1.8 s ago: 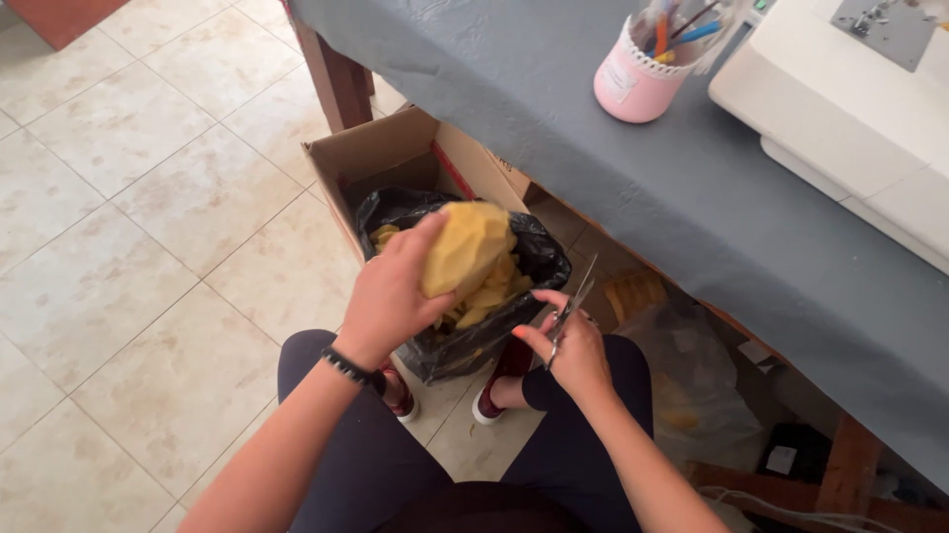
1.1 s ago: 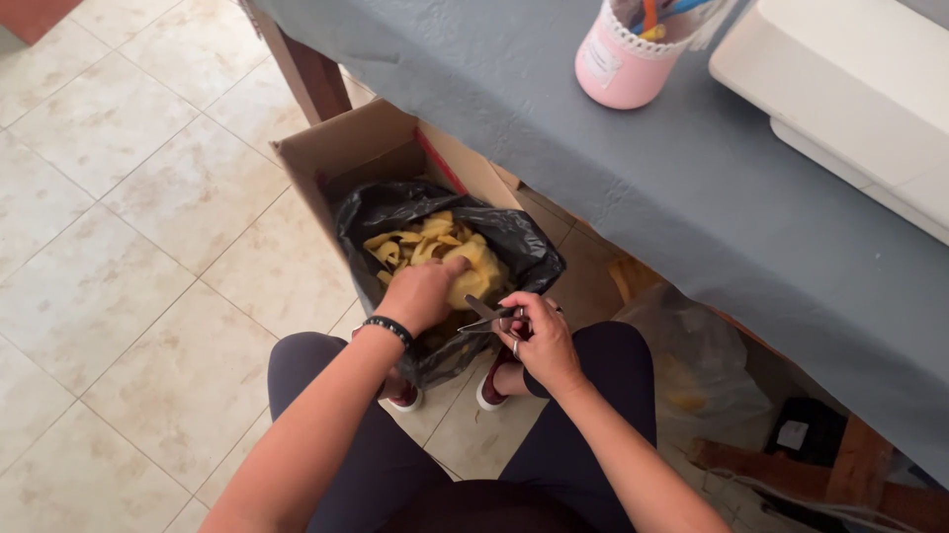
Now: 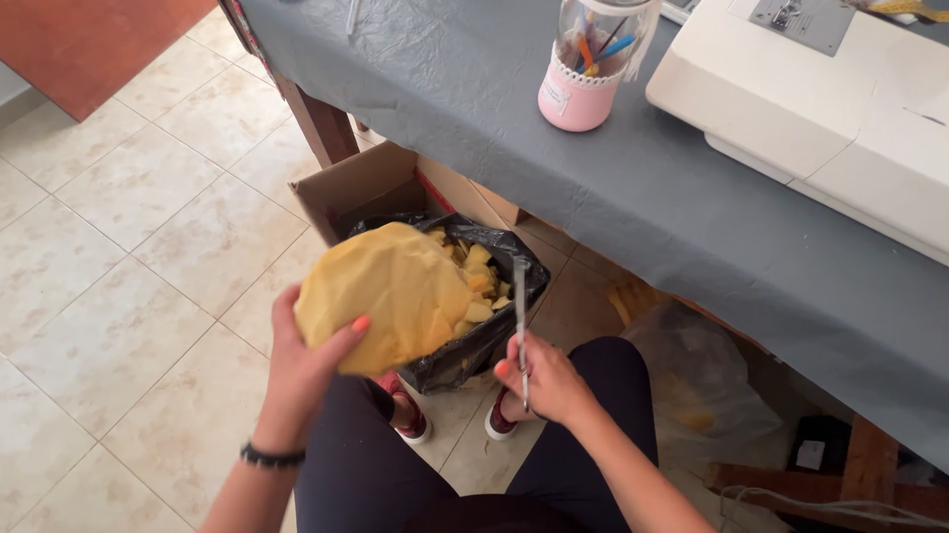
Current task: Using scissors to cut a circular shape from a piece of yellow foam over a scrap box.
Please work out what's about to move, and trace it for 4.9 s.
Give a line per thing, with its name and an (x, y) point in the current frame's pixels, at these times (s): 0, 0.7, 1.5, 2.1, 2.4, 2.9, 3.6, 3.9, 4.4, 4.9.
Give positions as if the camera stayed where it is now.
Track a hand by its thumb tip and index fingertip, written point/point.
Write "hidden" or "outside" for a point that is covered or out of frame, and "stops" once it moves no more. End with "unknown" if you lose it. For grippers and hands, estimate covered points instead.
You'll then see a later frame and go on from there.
round yellow foam piece: (383, 298) (378, 363) (374, 362) (367, 368) (376, 370) (379, 371) (381, 364) (378, 362) (372, 368) (378, 361)
metal scissors: (520, 329) (470, 351) (460, 353) (484, 347) (469, 373) (469, 370) (466, 355) (466, 349) (469, 381) (468, 381)
left hand: (371, 318)/(304, 285) (368, 394)/(315, 376) (350, 398)/(318, 364) (330, 400)/(318, 366) (340, 401)/(329, 369) (342, 400)/(336, 371) (345, 395)/(338, 357) (339, 387)/(331, 354) (332, 394)/(331, 359) (343, 386)/(343, 357)
right hand: (493, 365)/(511, 359) (457, 386)/(506, 390) (450, 399)/(497, 393) (473, 383)/(501, 388) (456, 422)/(495, 399) (454, 406)/(493, 407) (455, 397)/(504, 383) (463, 394)/(491, 399) (461, 415)/(483, 413) (446, 400)/(486, 413)

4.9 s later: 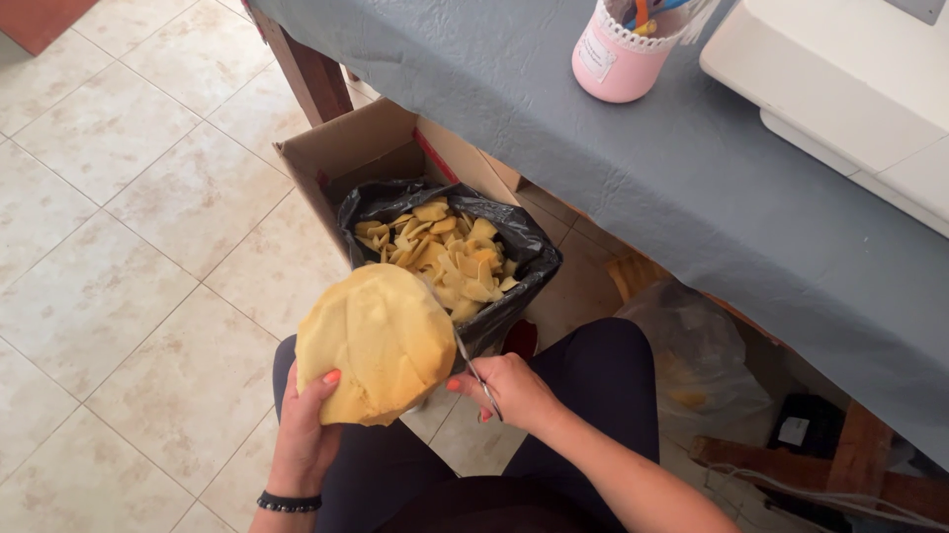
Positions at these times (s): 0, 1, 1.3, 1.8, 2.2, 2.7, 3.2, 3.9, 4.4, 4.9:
metal scissors: (470, 366) (460, 343) (468, 340) (465, 327) (465, 333) (479, 318) (488, 339) (477, 326) (484, 346) (474, 334)
left hand: (337, 372)/(337, 338) (346, 371)/(336, 336) (337, 371)/(322, 342) (354, 372)/(299, 350) (364, 372)/(303, 345) (342, 366)/(282, 336) (347, 369)/(307, 327) (345, 363)/(309, 327) (334, 369)/(296, 328) (341, 369)/(310, 327)
right hand: (446, 385)/(489, 399) (442, 386)/(486, 395) (454, 380)/(492, 397) (446, 380)/(498, 361) (449, 372)/(503, 372) (470, 357)/(513, 375) (476, 381)/(525, 370) (470, 367)/(516, 380) (469, 394)/(513, 374) (456, 373)/(504, 380)

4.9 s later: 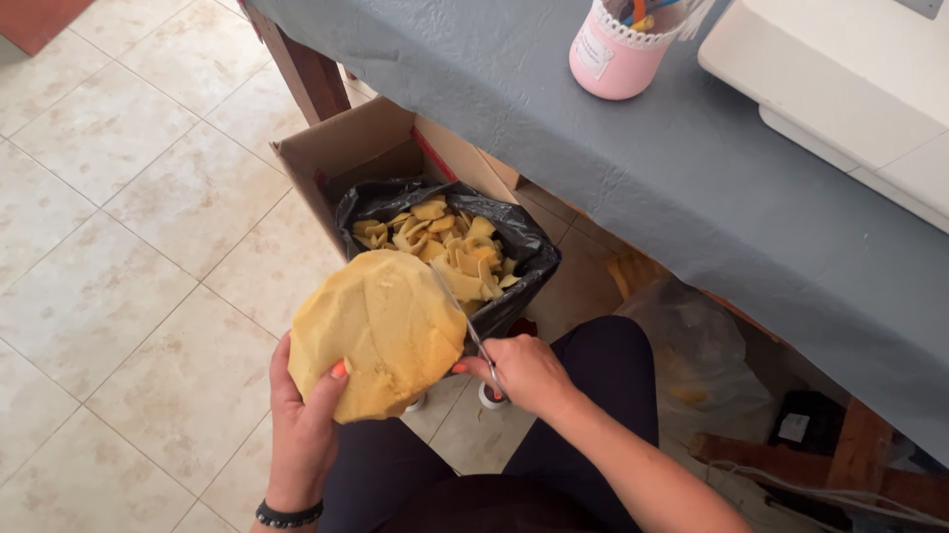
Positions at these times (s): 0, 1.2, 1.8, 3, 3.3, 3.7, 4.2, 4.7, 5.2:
round yellow foam piece: (377, 335) (367, 324) (384, 241) (363, 274) (403, 293) (391, 371) (360, 384) (380, 337) (370, 323)
metal scissors: (473, 332) (465, 334) (481, 336) (501, 276) (496, 278) (498, 360) (463, 381) (462, 352) (467, 350)
left hand: (339, 367)/(308, 325) (345, 356)/(299, 335) (417, 311)/(362, 262) (323, 324)/(291, 299) (369, 364)/(339, 322) (362, 397)/(338, 311) (331, 406)/(336, 342) (365, 346)/(357, 306) (343, 331)/(344, 298)
right hand: (455, 371)/(503, 377) (450, 375)/(503, 380) (466, 371)/(475, 374) (453, 317)/(459, 279) (446, 329)/(450, 329) (464, 385)/(477, 355) (445, 450)/(492, 405) (447, 397)/(489, 400) (459, 396)/(485, 385)

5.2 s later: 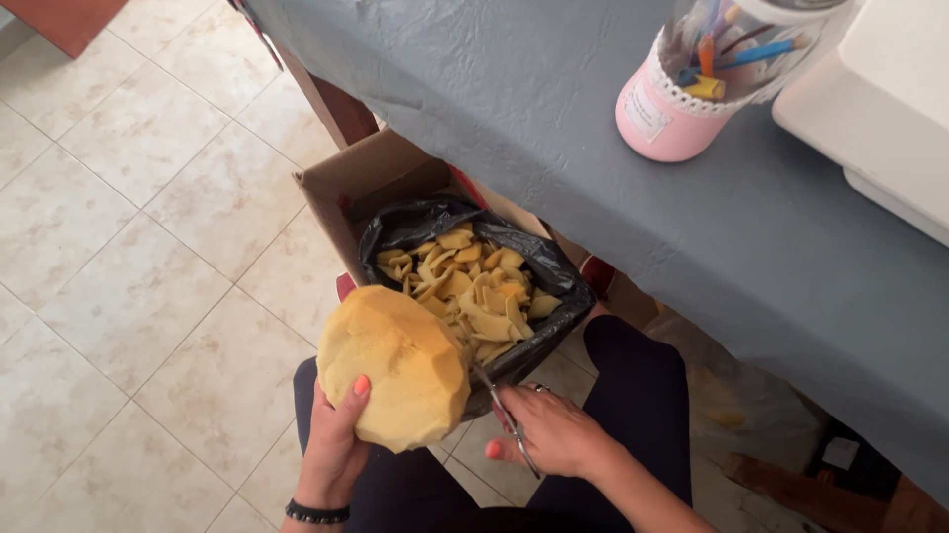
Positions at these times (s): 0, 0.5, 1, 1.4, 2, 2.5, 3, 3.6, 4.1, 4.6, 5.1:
metal scissors: (492, 392) (481, 395) (487, 376) (486, 375) (506, 354) (490, 362) (500, 368) (487, 357) (496, 375) (492, 369) (488, 368)
left hand: (365, 381)/(367, 336) (376, 395)/(374, 346) (379, 391)/(368, 348) (384, 392)/(370, 347) (343, 391)/(330, 352) (368, 405)/(346, 364) (361, 402)/(339, 351) (366, 403)/(345, 350) (371, 410)/(360, 353) (353, 397)/(341, 344) (386, 411)/(352, 355)
right hand: (484, 448)/(511, 426) (460, 439)/(493, 446) (478, 443)/(521, 411) (467, 437)/(517, 401) (493, 411)/(534, 402) (472, 423)/(525, 400) (487, 419)/(534, 400) (474, 408)/(520, 404) (479, 439)/(527, 407) (483, 411)/(516, 423) (468, 427)/(517, 404)

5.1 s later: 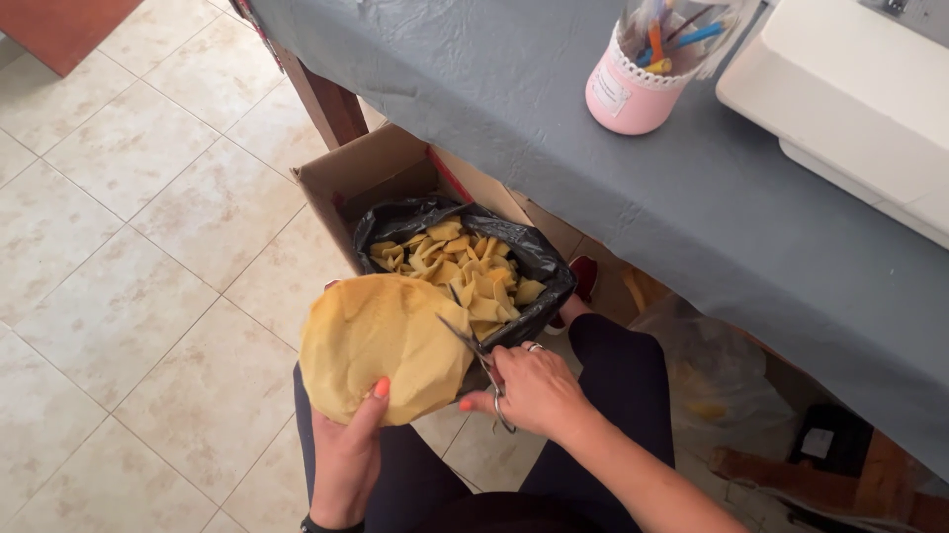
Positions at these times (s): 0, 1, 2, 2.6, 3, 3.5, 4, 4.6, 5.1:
round yellow foam piece: (385, 349) (375, 349) (382, 361) (379, 369) (406, 381) (403, 358) (404, 372) (407, 365) (420, 377)
metal scissors: (477, 351) (471, 361) (473, 369) (489, 359) (492, 386) (485, 367) (483, 363) (504, 346) (488, 345)
left hand: (382, 381)/(348, 334) (362, 381)/(347, 342) (358, 389)/(352, 347) (343, 399)/(335, 342) (376, 401)/(369, 349) (369, 380)/(357, 338) (390, 390)/(344, 350) (396, 370)/(349, 334) (415, 387)/(372, 333)
right hand: (459, 406)/(505, 385) (450, 401)/(497, 390) (456, 413)/(499, 401) (480, 407)/(507, 398) (474, 435)/(514, 406) (467, 410)/(512, 418) (472, 427)/(515, 384) (494, 389)/(534, 376) (483, 390)/(537, 375)

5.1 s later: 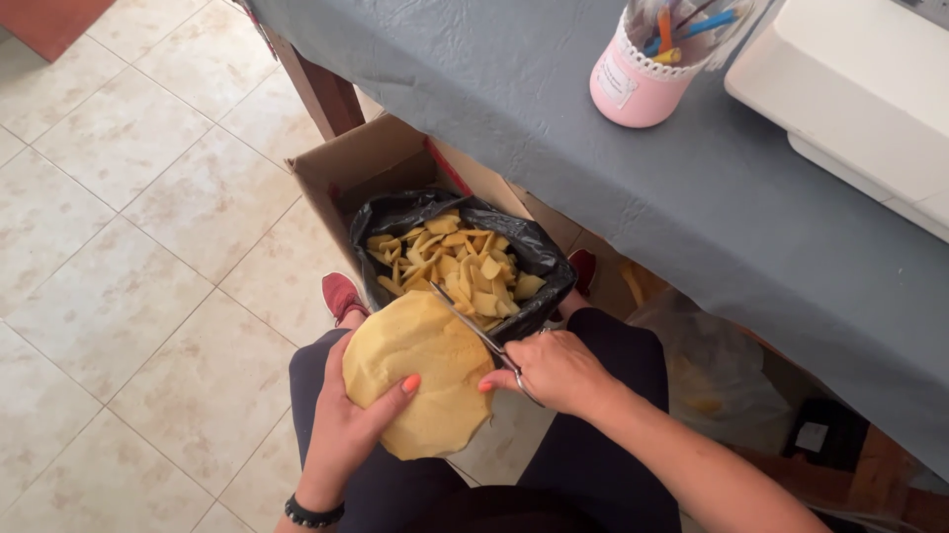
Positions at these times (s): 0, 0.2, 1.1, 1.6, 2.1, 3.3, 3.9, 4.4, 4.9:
round yellow foam piece: (417, 373) (416, 374) (418, 369) (405, 378) (417, 374) (336, 343) (541, 375) (621, 384) (590, 379)
metal scissors: (486, 341) (500, 335) (490, 340) (509, 353) (512, 362) (534, 350) (645, 376) (696, 418) (667, 405)
left hand: (412, 383)/(369, 328) (409, 378)/(371, 330) (409, 367)/(390, 330) (374, 379)/(368, 317) (402, 360)/(402, 322) (283, 331)/(318, 286) (443, 395)/(474, 343) (452, 323)/(483, 293) (482, 341)/(486, 305)
right hand: (480, 386)/(535, 371) (495, 381)/(537, 373) (486, 386)/(537, 376) (499, 407)/(535, 372) (497, 399)/(516, 390) (554, 373)/(544, 400) (591, 421)/(600, 370) (641, 440)/(662, 388) (613, 433)/(620, 376)

